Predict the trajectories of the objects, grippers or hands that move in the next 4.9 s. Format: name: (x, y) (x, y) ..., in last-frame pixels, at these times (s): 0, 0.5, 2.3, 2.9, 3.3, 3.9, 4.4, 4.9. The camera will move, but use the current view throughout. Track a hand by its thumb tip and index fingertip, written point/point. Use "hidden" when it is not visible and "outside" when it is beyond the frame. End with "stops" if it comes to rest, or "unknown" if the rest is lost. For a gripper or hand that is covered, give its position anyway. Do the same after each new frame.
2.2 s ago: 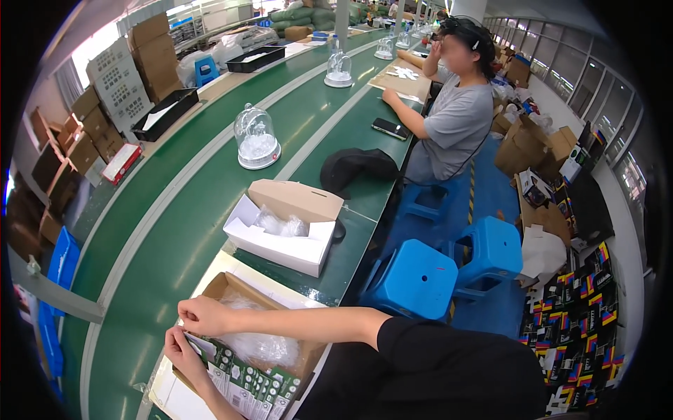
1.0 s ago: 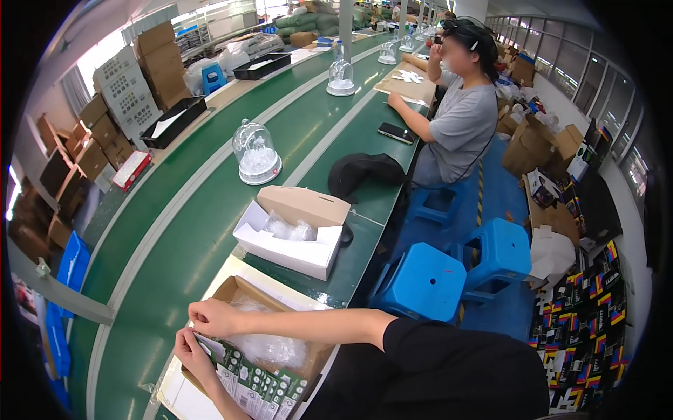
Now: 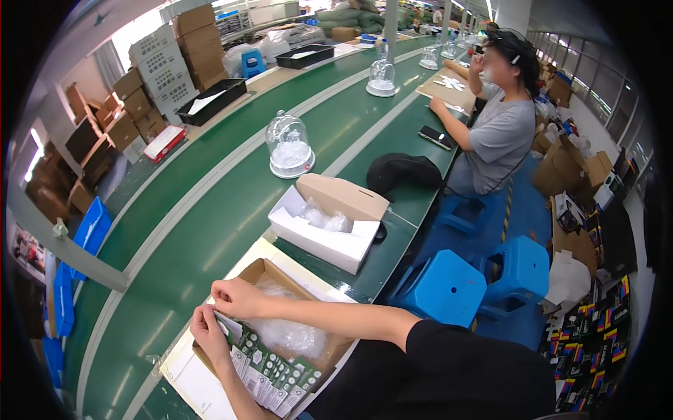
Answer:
green and white hang tag: (229, 327) (228, 326) (226, 329) (225, 329) (219, 323) (230, 245) (235, 171) (230, 166)
left hand: (205, 306)/(215, 312) (205, 305)/(215, 310) (218, 300)/(224, 301) (219, 297)/(224, 298) (213, 292)/(215, 291) (234, 230)/(231, 230) (231, 159)/(228, 161) (234, 152)/(230, 146)
right hand: (215, 302)/(220, 299) (216, 301)/(221, 298) (227, 294)/(232, 295) (225, 286)/(228, 286) (208, 284)/(211, 276) (247, 214)/(250, 210) (240, 152)/(247, 149) (241, 149)/(249, 149)

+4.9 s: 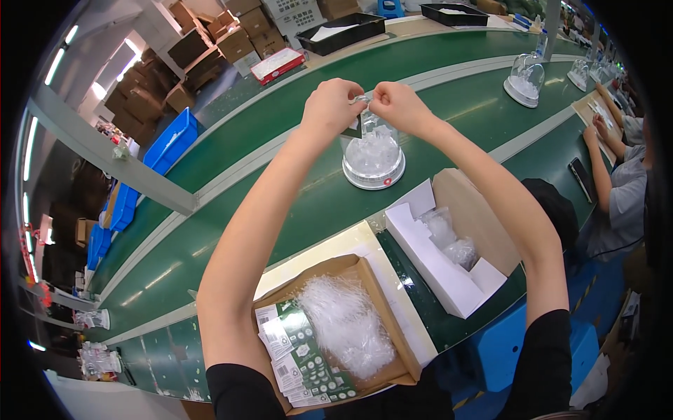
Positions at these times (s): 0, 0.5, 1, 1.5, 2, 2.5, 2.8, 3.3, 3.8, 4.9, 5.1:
green and white hang tag: (353, 127) (345, 137) (342, 149) (332, 157) (321, 166) (302, 171) (282, 191) stops
green and white hang tag: hidden hidden hidden hidden hidden hidden hidden hidden (300, 303) (254, 296) (270, 285)
left hand: (362, 104)/(358, 95) (355, 117)/(343, 92) (355, 119)/(359, 114) (355, 125)/(358, 120) (350, 130)/(357, 116) (334, 131)/(327, 113) (320, 188)/(306, 165) (307, 292)/(300, 283) (311, 312)/(293, 282) (244, 294)/(232, 274) (260, 288)/(251, 263)
right hand: (372, 104)/(382, 107) (366, 114)/(376, 116) (365, 116)/(372, 124) (361, 120)/(366, 124) (357, 124)/(353, 127) (353, 117)/(354, 126) (358, 128)/(362, 132) (324, 285)/(327, 279) (331, 285)/(334, 276) (318, 276)/(318, 268) (323, 274)/(321, 264)

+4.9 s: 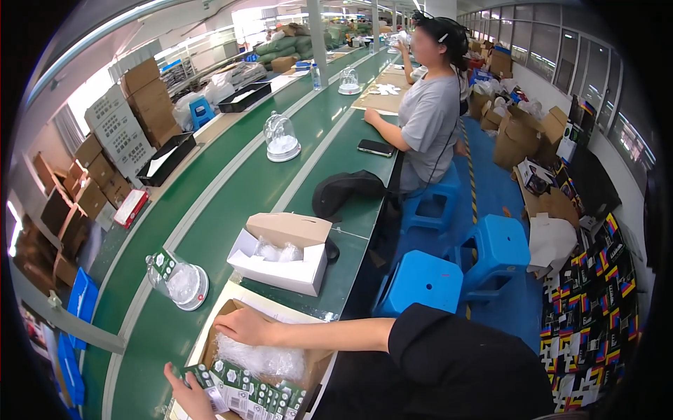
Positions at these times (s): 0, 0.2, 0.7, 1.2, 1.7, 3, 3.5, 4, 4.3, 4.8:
green and white hang tag: (195, 375) (195, 353) (184, 338) (208, 338) (218, 342) (211, 337) (226, 341) (228, 341) (228, 346) (228, 348)
left hand: (187, 377)/(171, 365) (191, 359)/(175, 344) (197, 345)/(174, 340) (210, 339)/(202, 337) (212, 334)/(213, 332) (203, 342)/(198, 328) (217, 338)/(219, 321) (217, 339)/(218, 324) (217, 342)/(222, 328) (211, 342)/(211, 335)
right hand: (219, 329)/(217, 325) (221, 326)/(217, 322) (228, 320)/(225, 316) (227, 328)/(224, 324) (228, 330)/(228, 330) (223, 342)/(220, 346) (220, 329)/(213, 327) (221, 330)/(215, 328) (217, 335)/(212, 332) (215, 336)/(209, 335)

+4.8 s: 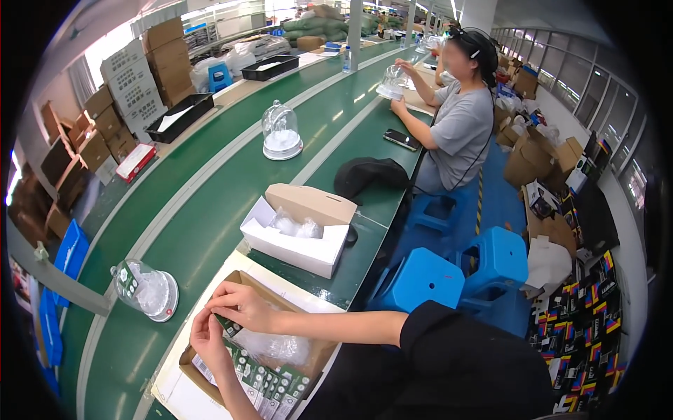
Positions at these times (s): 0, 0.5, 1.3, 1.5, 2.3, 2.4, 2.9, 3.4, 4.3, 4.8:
green and white hang tag: (228, 323) (231, 328) (229, 315) (228, 308) (227, 324) (227, 326) (231, 326) stops
left hand: (209, 314)/(210, 307) (205, 316)/(207, 321) (209, 315)/(210, 311) (210, 314)/(211, 309) (212, 314)/(207, 308) stops

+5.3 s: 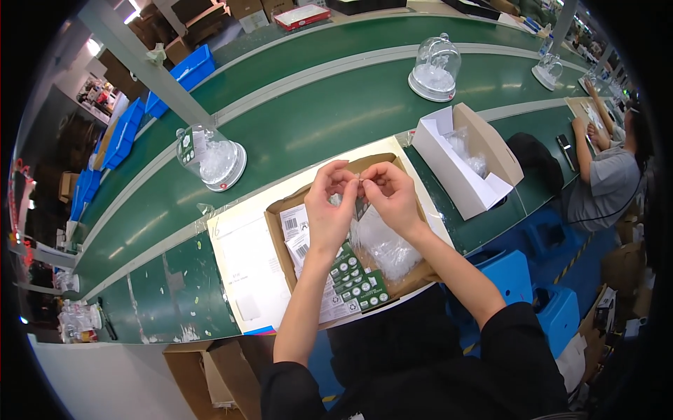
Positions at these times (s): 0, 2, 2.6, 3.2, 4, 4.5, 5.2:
green and white hang tag: (360, 205) (379, 209) (378, 208) (382, 158) (423, 118) (396, 61) (384, 52)
left hand: (355, 182)/(347, 163) (350, 187)/(346, 175) (347, 185)/(345, 174) (357, 189)/(345, 157) (378, 126)/(385, 110) (375, 70)/(378, 58) (369, 44)/(369, 41)
right hand: (365, 181)/(364, 178) (360, 189)/(364, 190) (359, 188)/(361, 187) (365, 171)/(366, 175) (409, 114)/(408, 122) (399, 64)/(401, 64) (381, 46)/(387, 56)

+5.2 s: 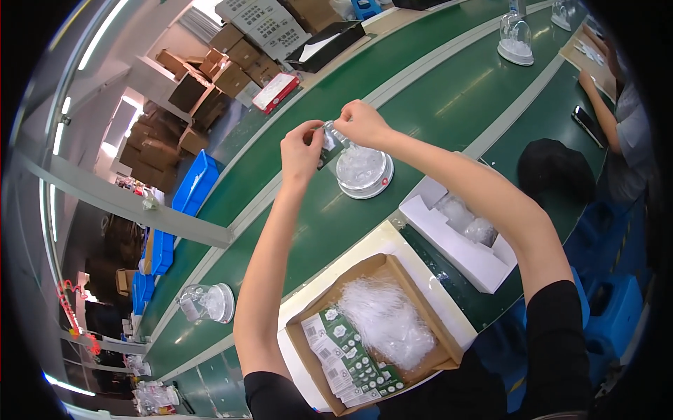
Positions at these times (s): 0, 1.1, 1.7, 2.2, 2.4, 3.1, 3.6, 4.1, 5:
green and white hang tag: (328, 149) (329, 166) (319, 176) (269, 234) stops
green and white hang tag: hidden hidden hidden hidden hidden (331, 316) (332, 320) (318, 300) (343, 303)
left hand: (321, 131)/(321, 125) (332, 143)/(328, 132) (321, 150)/(317, 141) (342, 274)/(331, 261) (353, 310)/(337, 300) (340, 331)/(323, 313) (328, 332)/(320, 321) (309, 305)/(304, 294) (337, 303)/(339, 298)
right hand: (336, 124)/(349, 129) (332, 137)/(340, 141) (326, 142)/(332, 145) (353, 257)/(354, 251) (368, 287)/(373, 276) (353, 293)/(353, 288) (346, 296)/(350, 291) (359, 284)/(356, 278) (363, 290)/(361, 284)

